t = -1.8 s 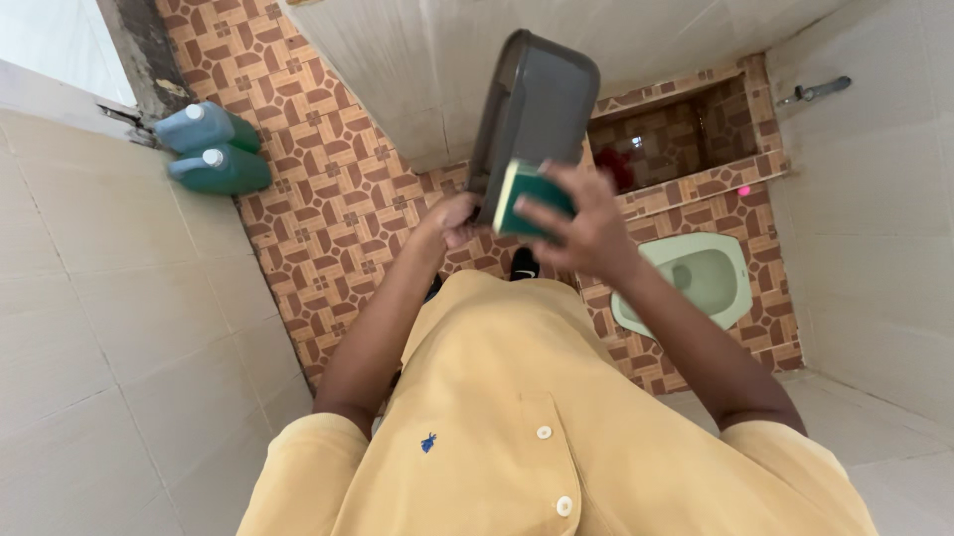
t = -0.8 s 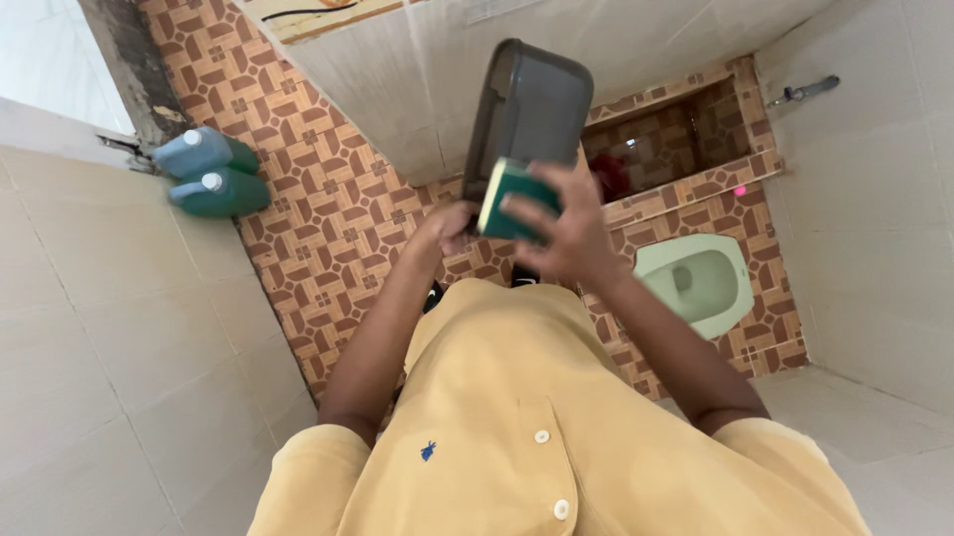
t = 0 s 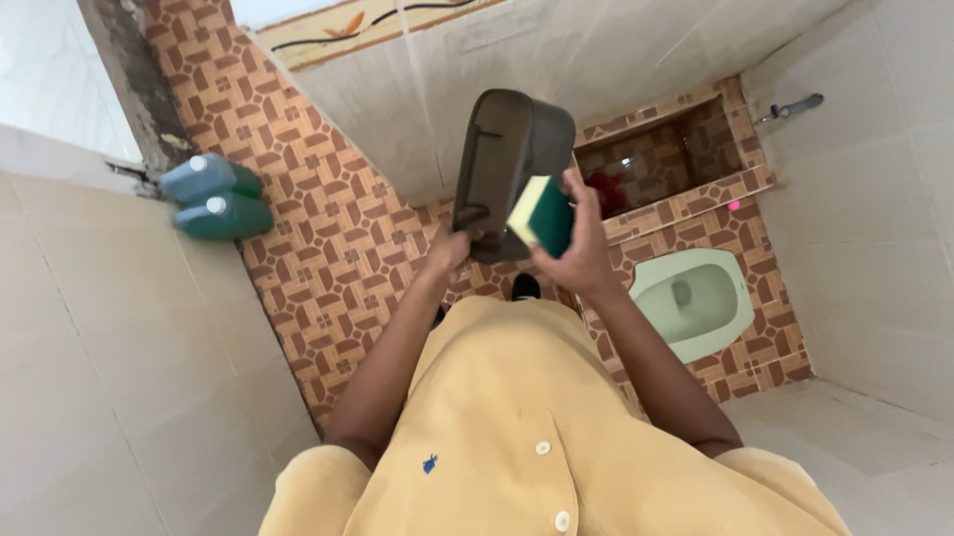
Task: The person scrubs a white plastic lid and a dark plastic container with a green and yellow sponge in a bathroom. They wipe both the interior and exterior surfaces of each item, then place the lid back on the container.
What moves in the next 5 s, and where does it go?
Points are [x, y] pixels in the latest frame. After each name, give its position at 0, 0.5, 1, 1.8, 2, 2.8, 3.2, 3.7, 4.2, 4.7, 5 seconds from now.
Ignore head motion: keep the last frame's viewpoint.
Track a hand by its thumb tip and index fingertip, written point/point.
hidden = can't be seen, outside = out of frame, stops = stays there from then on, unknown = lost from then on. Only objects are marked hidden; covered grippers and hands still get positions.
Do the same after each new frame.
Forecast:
dark translucent plastic container: [510, 161] [512, 216] [506, 198] [490, 157] [491, 141] [512, 171] [525, 164] [507, 178] [488, 150] [497, 161] [516, 147]
green and yellow sponge: [543, 216] [610, 205] [602, 228] [587, 247] [573, 245] [558, 180] [540, 204] [548, 203] [532, 241] [543, 227] [528, 197]
left hand: [476, 228]/[482, 216] [450, 198]/[468, 161] [435, 176]/[428, 161] [455, 184]/[480, 169] [512, 218]/[493, 169] [493, 232]/[504, 192] [497, 233]/[508, 187] [481, 227]/[483, 174] [491, 200]/[478, 151] [500, 214]/[494, 166] [504, 223]/[502, 174]
right hand: [540, 238]/[567, 177] [588, 223]/[627, 155] [563, 264]/[611, 180] [533, 263]/[606, 206] [522, 262]/[591, 207] [538, 209]/[558, 150] [526, 236]/[531, 184] [537, 231]/[554, 175] [511, 257]/[551, 198] [529, 229]/[562, 178] [516, 227]/[526, 176]

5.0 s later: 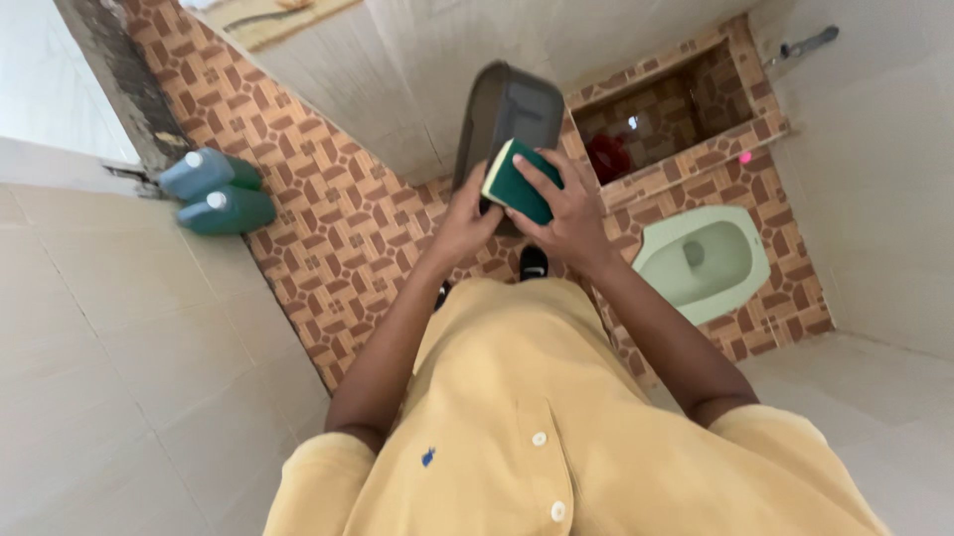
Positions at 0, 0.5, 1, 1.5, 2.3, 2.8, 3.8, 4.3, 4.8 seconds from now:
dark translucent plastic container: [508, 131] [504, 171] [509, 169] [515, 168] [503, 191] [503, 202] [506, 213] [504, 218] [509, 205]
green and yellow sponge: [522, 182] [561, 134] [569, 130] [535, 174] [559, 165] [556, 151] [546, 160] [542, 155] [560, 147]
left hand: [502, 211]/[496, 161] [503, 226]/[510, 180] [505, 226]/[516, 181] [502, 211]/[510, 176] [507, 190]/[496, 186] [505, 191]/[492, 186] [488, 195]/[474, 187] [475, 196]/[471, 194] [498, 199]/[474, 204]
right hand: [513, 213]/[517, 161] [548, 158]/[562, 103] [558, 149]/[588, 97] [525, 206]/[544, 157] [548, 191]/[552, 142] [545, 178]/[552, 127] [544, 193]/[545, 141] [543, 186]/[534, 136] [557, 176]/[555, 124]

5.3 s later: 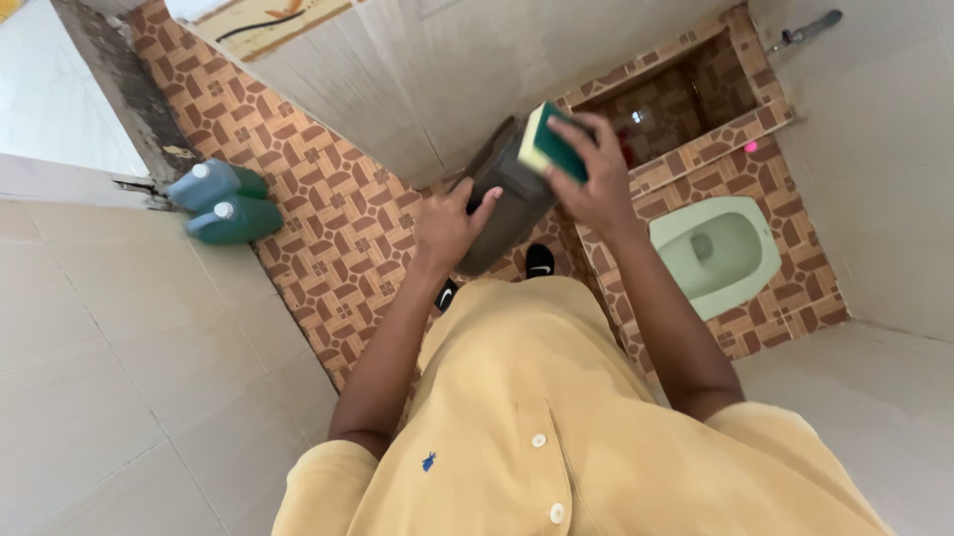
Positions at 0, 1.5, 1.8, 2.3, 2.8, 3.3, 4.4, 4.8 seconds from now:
dark translucent plastic container: [507, 194] [488, 170] [479, 157] [473, 159] [477, 170] [489, 161] [507, 184] [465, 148]
green and yellow sponge: [556, 143] [548, 130] [538, 180] [543, 181] [547, 180] [561, 173] [554, 141] [525, 170]
left hand: [498, 189]/[470, 188] [528, 217]/[529, 209] [513, 204]/[528, 191] [517, 209]/[519, 204] [527, 220]/[526, 214] [524, 206]/[526, 203] [505, 194]/[511, 186] [505, 196]/[506, 174]
right hand: [547, 168]/[552, 117] [535, 150]/[554, 94] [514, 210]/[547, 147] [528, 209]/[547, 145] [534, 209]/[552, 147] [552, 194]/[579, 141] [555, 169]/[563, 107] [520, 210]/[523, 148]

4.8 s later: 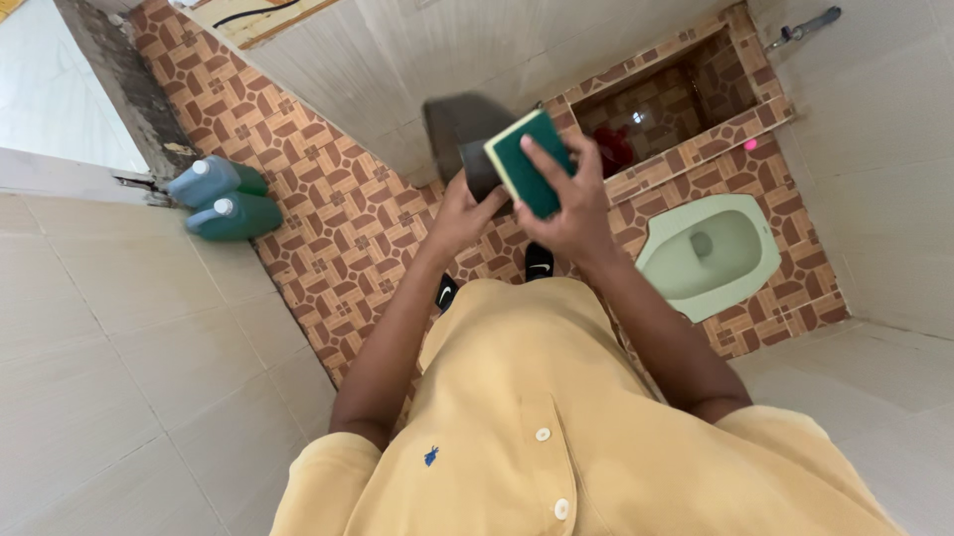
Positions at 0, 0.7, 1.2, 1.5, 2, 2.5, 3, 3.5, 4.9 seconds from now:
dark translucent plastic container: [468, 143] [474, 108] [476, 103] [493, 123] [515, 130] [511, 138] [503, 130] [494, 117] [501, 154]
green and yellow sponge: [529, 164] [533, 186] [537, 183] [573, 141] [579, 122] [566, 166] [562, 188] [559, 184] [562, 155]
left hand: [507, 191]/[509, 169] [507, 212]/[513, 205] [505, 208]/[516, 192] [528, 205]/[529, 199] [522, 240]/[528, 232] [518, 247]/[531, 232] [517, 236]/[518, 226] [513, 219]/[525, 209] [502, 208]/[495, 182]
right hand: [523, 205]/[528, 141] [517, 222]/[537, 156] [524, 220]/[547, 153] [564, 163]/[594, 107] [572, 142]/[595, 87] [562, 187]/[583, 135] [556, 210]/[577, 156] [553, 209]/[578, 151] [566, 164]/[580, 125]

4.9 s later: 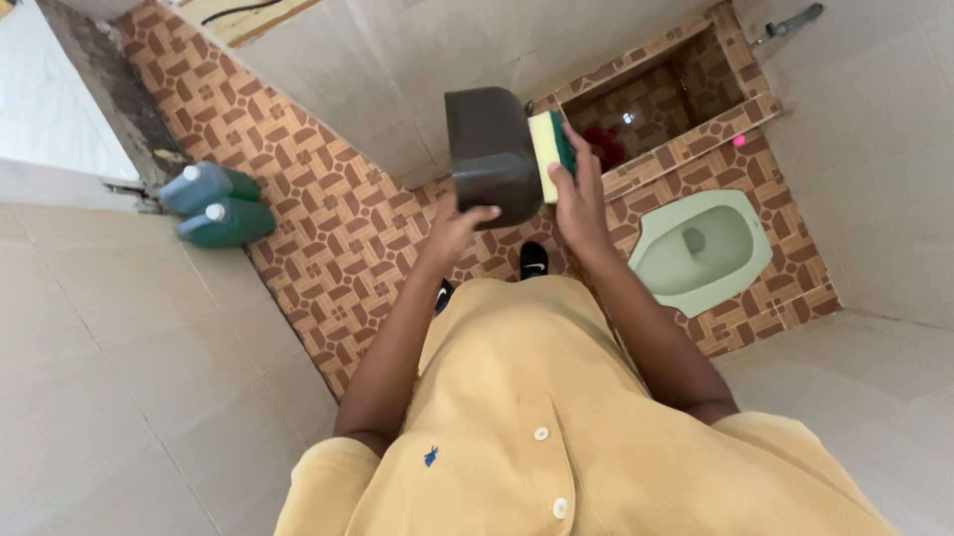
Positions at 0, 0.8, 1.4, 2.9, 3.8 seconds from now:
dark translucent plastic container: [492, 156] [478, 136] [479, 129] [481, 141] [485, 164]
left hand: [495, 209]/[487, 184] [392, 177]/[434, 153] [391, 173]/[430, 151] [395, 169]/[430, 156] [440, 185]/[451, 172]
right hand: [556, 164]/[568, 124] [529, 177]/[567, 124] [536, 194]/[555, 142] [555, 184]/[568, 130] [551, 169]/[560, 116]

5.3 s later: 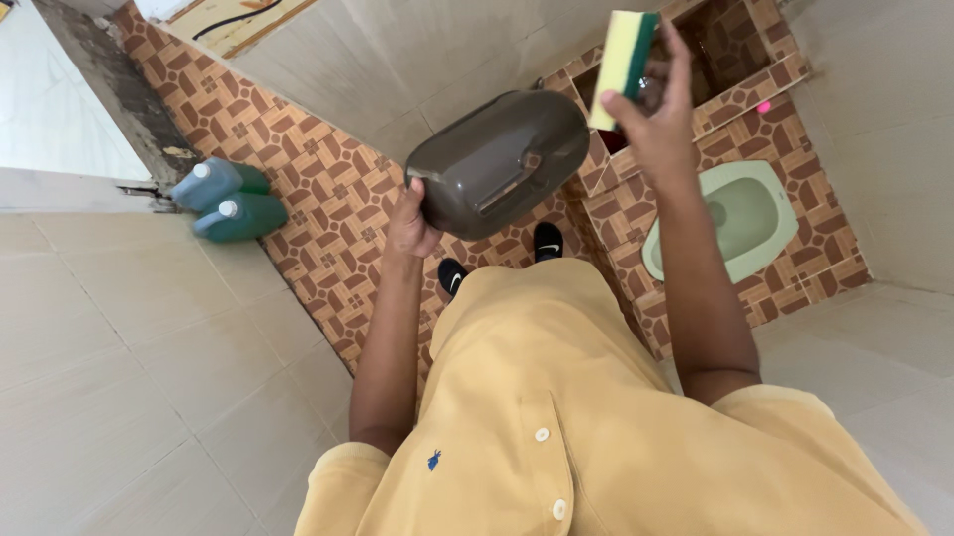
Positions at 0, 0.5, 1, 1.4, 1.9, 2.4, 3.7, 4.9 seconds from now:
dark translucent plastic container: [496, 162] [486, 164] [491, 161] [495, 152] [481, 160] [481, 156] [488, 165] [486, 146]
green and yellow sponge: [625, 69] [563, 92] [582, 81] [613, 67] [541, 106] [539, 116] [542, 124] [582, 116]
left hand: [411, 183]/[436, 169] [423, 182]/[441, 170] [423, 180]/[440, 171] [430, 171]/[446, 159] [449, 164]/[463, 164] [461, 161]/[471, 156] [471, 157]/[481, 159] [393, 182]/[445, 163]
right hand: [604, 99]/[662, 25] [544, 145]/[592, 54] [552, 124]/[613, 32] [577, 98]/[651, 26] [521, 147]/[569, 63] [529, 152]/[564, 81] [538, 154]/[563, 88] [571, 146]/[602, 93]

